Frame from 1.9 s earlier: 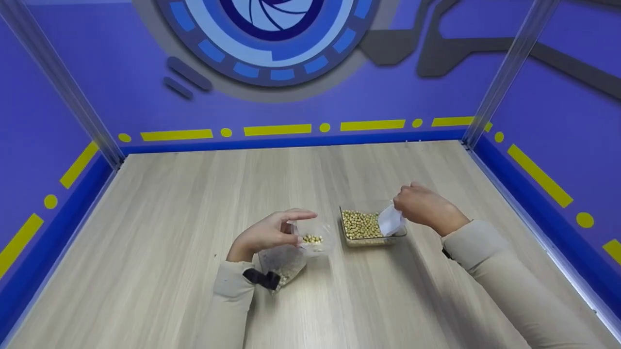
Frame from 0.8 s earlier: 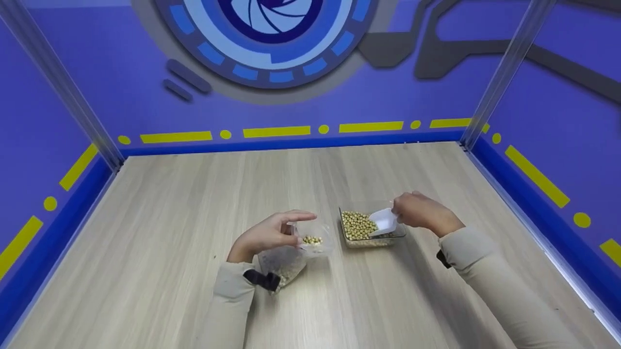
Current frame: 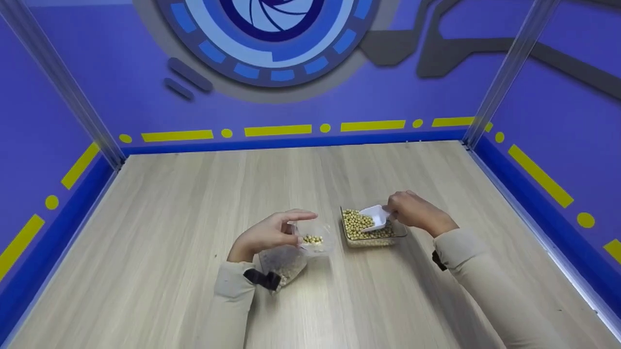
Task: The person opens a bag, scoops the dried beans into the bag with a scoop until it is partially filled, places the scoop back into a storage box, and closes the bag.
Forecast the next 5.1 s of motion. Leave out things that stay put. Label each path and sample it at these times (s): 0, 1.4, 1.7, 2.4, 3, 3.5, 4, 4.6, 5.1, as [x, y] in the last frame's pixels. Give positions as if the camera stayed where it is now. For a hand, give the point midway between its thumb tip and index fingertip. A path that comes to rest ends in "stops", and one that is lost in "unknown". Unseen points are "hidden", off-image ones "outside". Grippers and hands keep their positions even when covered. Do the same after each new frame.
white plastic scoop: [375, 217] [363, 220] [361, 221] [362, 221] [365, 221] stops
right hand: [395, 220] [378, 218] [377, 219] [380, 220] [381, 219] stops

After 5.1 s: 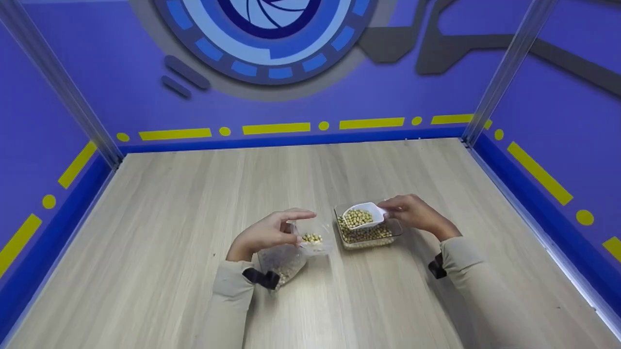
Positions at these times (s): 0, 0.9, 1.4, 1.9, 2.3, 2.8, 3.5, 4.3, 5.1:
white plastic scoop: [366, 215] [366, 212] [357, 215] [346, 220] [342, 222] stops
right hand: [384, 215] [383, 211] [374, 213] [364, 218] stops

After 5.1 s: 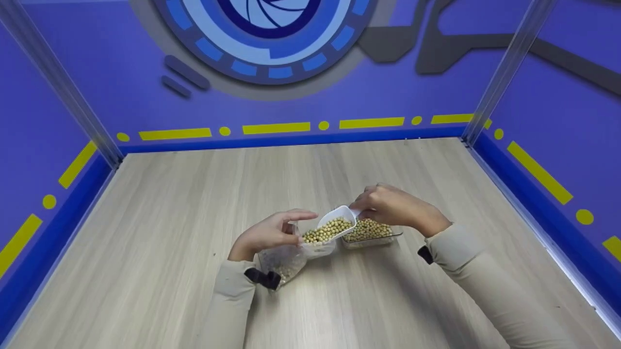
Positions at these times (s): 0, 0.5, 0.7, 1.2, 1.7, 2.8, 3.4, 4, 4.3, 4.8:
white plastic scoop: [340, 220] [338, 218] [339, 217] [340, 214] [340, 213] [336, 208] [338, 207] [344, 205] [340, 206] [350, 202]
right hand: [359, 218] [357, 215] [356, 213] [357, 211] [356, 210] [354, 203] [357, 202] [363, 201] [359, 201] [370, 198]

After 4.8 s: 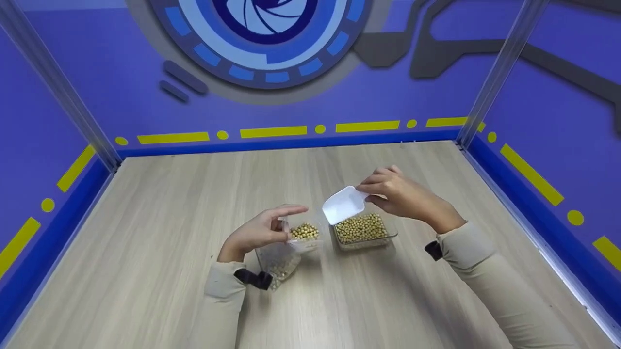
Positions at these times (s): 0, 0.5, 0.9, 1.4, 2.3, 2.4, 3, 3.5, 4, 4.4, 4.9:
white plastic scoop: [345, 204] [371, 204] [378, 208] [379, 213] [379, 222] [378, 223] [370, 226] [365, 227] [359, 228] stops
right hand: [365, 200] [389, 199] [394, 204] [394, 206] [395, 220] [394, 221] [387, 224] [381, 224] [378, 226] stops

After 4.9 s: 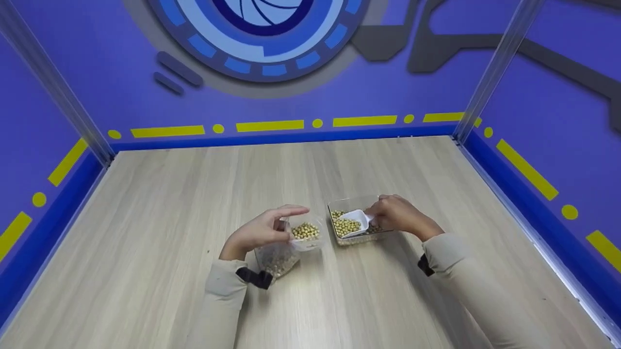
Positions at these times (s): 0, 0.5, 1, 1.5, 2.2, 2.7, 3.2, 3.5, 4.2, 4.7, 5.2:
white plastic scoop: [356, 222] [356, 221] [357, 221] [359, 218] [360, 215] [359, 213] [352, 209] [345, 210] [333, 214] stops
right hand: [374, 220] [374, 217] [377, 219] [375, 216] [376, 214] [375, 211] [368, 208] [362, 208] [353, 211] stops

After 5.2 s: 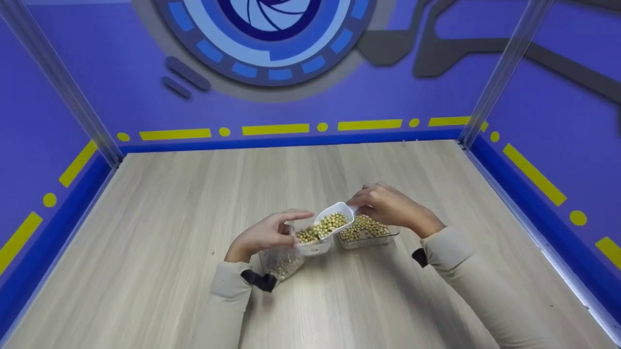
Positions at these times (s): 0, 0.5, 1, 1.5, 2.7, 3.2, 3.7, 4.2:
white plastic scoop: [337, 217] [337, 216] [337, 215] [338, 214] [362, 221] [360, 229] stops
left hand: [308, 231] [309, 232] [308, 232] [309, 232] [302, 235] [303, 226] [302, 222] [300, 220]
right hand: [356, 213] [355, 212] [355, 208] [358, 206] [381, 221] [379, 229] [360, 227] [338, 252]

